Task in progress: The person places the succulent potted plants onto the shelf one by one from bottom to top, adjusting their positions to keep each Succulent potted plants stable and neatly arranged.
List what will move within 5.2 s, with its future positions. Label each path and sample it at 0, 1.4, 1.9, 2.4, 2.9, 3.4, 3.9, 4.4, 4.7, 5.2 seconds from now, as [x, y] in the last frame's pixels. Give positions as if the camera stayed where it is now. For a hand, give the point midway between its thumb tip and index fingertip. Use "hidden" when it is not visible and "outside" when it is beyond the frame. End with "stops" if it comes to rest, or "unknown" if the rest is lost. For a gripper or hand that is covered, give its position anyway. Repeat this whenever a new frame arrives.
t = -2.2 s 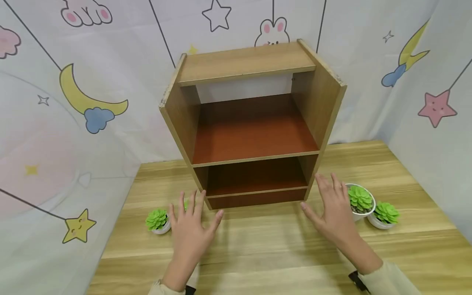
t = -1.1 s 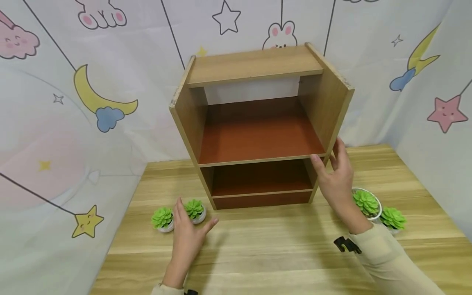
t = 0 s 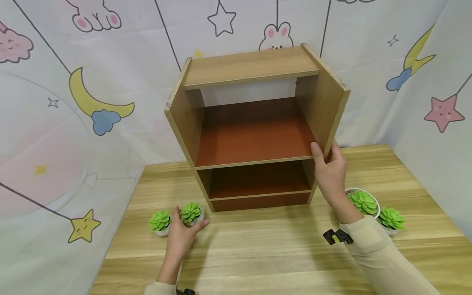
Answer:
small green succulent in white pot: [192, 215] [194, 213] [194, 213] [194, 214] [193, 214] [195, 211] [202, 211] [204, 211] [206, 210] [207, 210]
left hand: [189, 211] [189, 212] [192, 213] [192, 214] [192, 213] [193, 212] [201, 212] [202, 213] [204, 212] [205, 211]

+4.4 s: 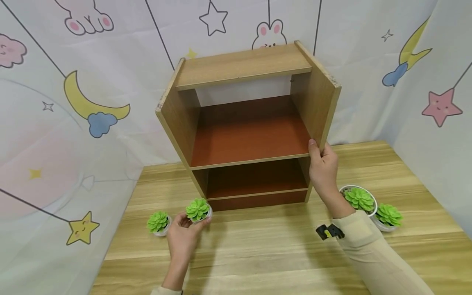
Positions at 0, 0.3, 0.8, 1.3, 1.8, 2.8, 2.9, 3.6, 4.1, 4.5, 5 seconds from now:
small green succulent in white pot: [198, 211] [200, 210] [202, 210] [203, 209] [202, 210] [208, 207] [209, 206] [213, 205] [212, 204] [214, 201] [215, 199]
left hand: [198, 213] [200, 212] [202, 212] [203, 212] [201, 212] [207, 209] [208, 208] [211, 206] [210, 205] [213, 202] [214, 201]

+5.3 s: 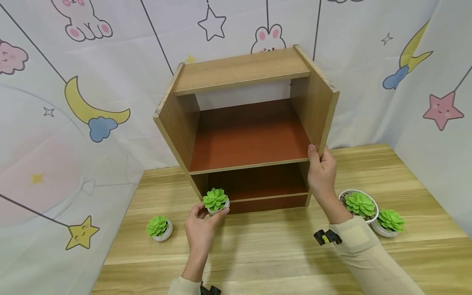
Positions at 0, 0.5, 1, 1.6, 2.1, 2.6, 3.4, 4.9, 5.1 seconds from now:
small green succulent in white pot: [216, 202] [217, 201] [217, 200] [216, 198] [219, 197] [220, 196] [223, 192] [227, 188] [227, 188]
left hand: [216, 204] [217, 202] [216, 201] [214, 199] [217, 199] [219, 197] [222, 193] [225, 189] [225, 189]

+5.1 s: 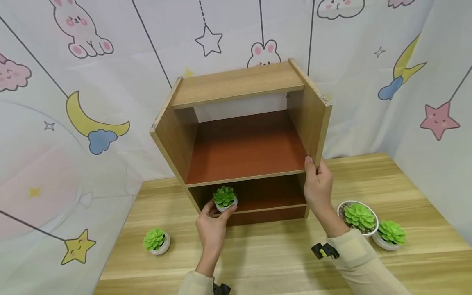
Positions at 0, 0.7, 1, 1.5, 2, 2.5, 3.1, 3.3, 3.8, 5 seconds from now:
left hand: [223, 200] [223, 201] [223, 200] [224, 200] [225, 201] [224, 200] [220, 200] [220, 200] [220, 204] [200, 206]

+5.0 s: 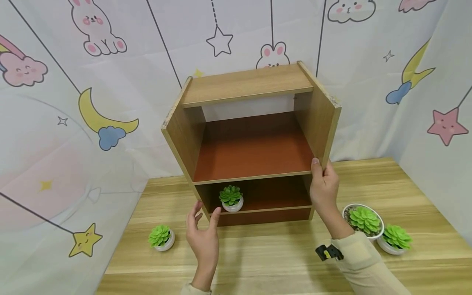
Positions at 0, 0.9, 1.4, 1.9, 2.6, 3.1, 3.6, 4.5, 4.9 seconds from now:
left hand: [207, 204] [196, 206] [189, 212] [181, 213] [167, 214] [159, 218] [152, 223] [149, 228] [151, 230]

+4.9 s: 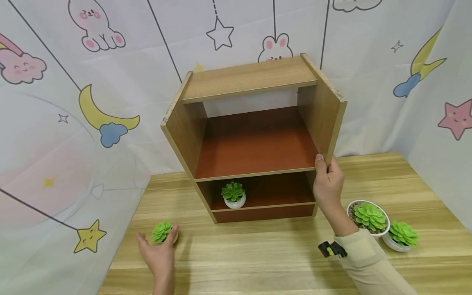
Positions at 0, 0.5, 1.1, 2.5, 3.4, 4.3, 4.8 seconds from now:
left hand: [153, 227] [156, 229] [158, 231] [165, 233] [164, 232] [169, 228] [166, 227]

